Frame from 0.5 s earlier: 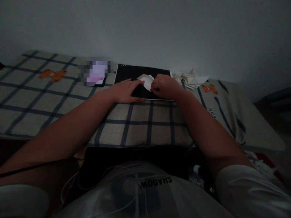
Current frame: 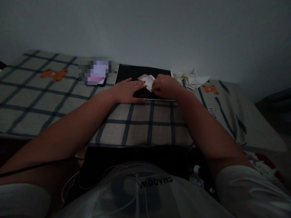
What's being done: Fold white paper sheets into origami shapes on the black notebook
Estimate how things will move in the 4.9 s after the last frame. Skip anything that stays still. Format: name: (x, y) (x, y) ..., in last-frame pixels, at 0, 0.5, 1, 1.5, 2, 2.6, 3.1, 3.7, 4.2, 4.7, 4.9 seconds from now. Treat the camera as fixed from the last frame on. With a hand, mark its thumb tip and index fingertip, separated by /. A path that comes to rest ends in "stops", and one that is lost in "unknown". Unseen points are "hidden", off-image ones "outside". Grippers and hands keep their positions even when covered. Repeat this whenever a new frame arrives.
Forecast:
left hand: (145, 101)/(147, 85) (147, 102)/(148, 86) (147, 103)/(147, 86) (147, 102)/(146, 88) (146, 104)/(149, 90) (147, 105)/(149, 91) (146, 106)/(150, 91) (142, 98)/(147, 90) (141, 97)/(144, 89) (145, 93)/(145, 91) (143, 91)/(142, 89)

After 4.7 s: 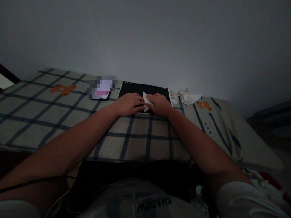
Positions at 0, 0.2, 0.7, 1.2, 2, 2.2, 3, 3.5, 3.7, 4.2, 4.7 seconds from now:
white folded origami paper: (146, 101) (146, 102) (145, 102) (144, 102) (144, 101) (144, 100) (143, 100) (142, 100) (144, 102) (142, 99) (141, 98)
left hand: (145, 108)/(145, 105) (144, 106)/(142, 104) (139, 103)/(142, 101) (138, 98)/(141, 97) (135, 97)/(136, 98) (136, 97)/(136, 98) (136, 96)/(135, 96) (136, 97)/(138, 98) (141, 104)/(144, 101) (142, 105)/(144, 100) (142, 103)/(140, 99)
right hand: (146, 104)/(145, 97) (151, 102)/(146, 100) (151, 103)/(148, 101) (151, 98)/(149, 99) (152, 98)/(151, 100) (152, 97)/(152, 99) (151, 98)/(150, 99) (151, 101)/(150, 103) (150, 103)/(149, 105) (149, 105)/(146, 107) (145, 104)/(141, 103)

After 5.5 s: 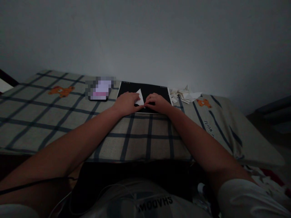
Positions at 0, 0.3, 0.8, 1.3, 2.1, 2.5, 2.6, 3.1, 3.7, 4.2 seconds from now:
white folded origami paper: (140, 99) (141, 99) (141, 100) (141, 104) (142, 105) stops
left hand: (144, 106)/(139, 100) (145, 108)/(139, 101) (141, 105)/(140, 101) (143, 109)/(144, 100) (144, 109)/(141, 103) (143, 108)/(141, 104) (142, 107)/(141, 105) (142, 109)/(138, 111) (142, 108)/(142, 108) (143, 108)/(143, 108)
right hand: (145, 106)/(144, 107) (145, 105)/(144, 106) (144, 106)/(143, 107) (145, 105)/(143, 105) (146, 104)/(143, 97) (145, 104)/(141, 99) stops

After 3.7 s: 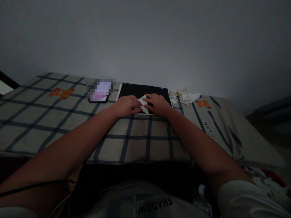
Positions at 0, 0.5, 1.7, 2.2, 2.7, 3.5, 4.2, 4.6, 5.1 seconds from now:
white folded origami paper: (144, 105) (144, 105) (143, 104) (144, 105) (145, 105) (144, 100) (140, 99) (141, 100) (142, 100)
left hand: (141, 109)/(141, 110) (143, 109)/(142, 109) (140, 113)/(142, 109) (142, 113)/(142, 109) (142, 112)/(142, 110) (141, 102)/(142, 103) (136, 92)/(136, 93) (138, 94)/(138, 96) (139, 97)/(139, 96)
right hand: (144, 106)/(142, 100) (145, 106)/(141, 101) (145, 106)/(142, 101) (145, 105)/(142, 100) (146, 106)/(142, 101) (150, 104)/(141, 101) (145, 98)/(144, 99) stops

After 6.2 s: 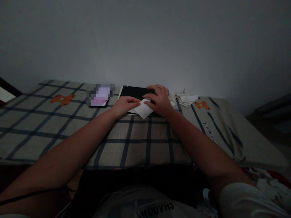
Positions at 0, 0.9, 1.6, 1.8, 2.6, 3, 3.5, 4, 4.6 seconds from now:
white folded origami paper: (144, 109) (139, 103) (139, 103) (140, 104) (142, 105) stops
right hand: (144, 102)/(143, 99) (147, 105)/(143, 103) (147, 103)/(145, 103) (148, 105)/(143, 102) (145, 104)/(143, 104) (146, 100)/(145, 102) (146, 100)/(145, 101) stops

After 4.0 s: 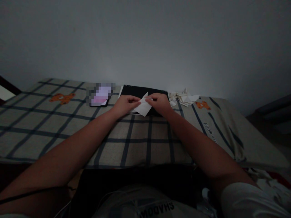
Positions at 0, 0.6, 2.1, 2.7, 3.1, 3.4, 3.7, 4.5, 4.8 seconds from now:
white folded origami paper: (144, 106) (143, 106) (143, 106) (143, 107) (147, 108) (151, 110) (150, 108) (147, 102) (147, 103)
left hand: (141, 103)/(141, 102) (141, 104)/(141, 101) (140, 102)/(140, 103) (139, 104)/(140, 104) (142, 106)/(143, 105) (146, 113)/(150, 113) (146, 113)/(148, 111) (145, 115)/(147, 107) (147, 118)/(148, 108)
right hand: (147, 100)/(144, 100) (147, 100)/(144, 99) (145, 100)/(145, 100) (146, 101)/(145, 100) (150, 103)/(148, 103) (153, 106)/(150, 106) (152, 101)/(150, 99) stops

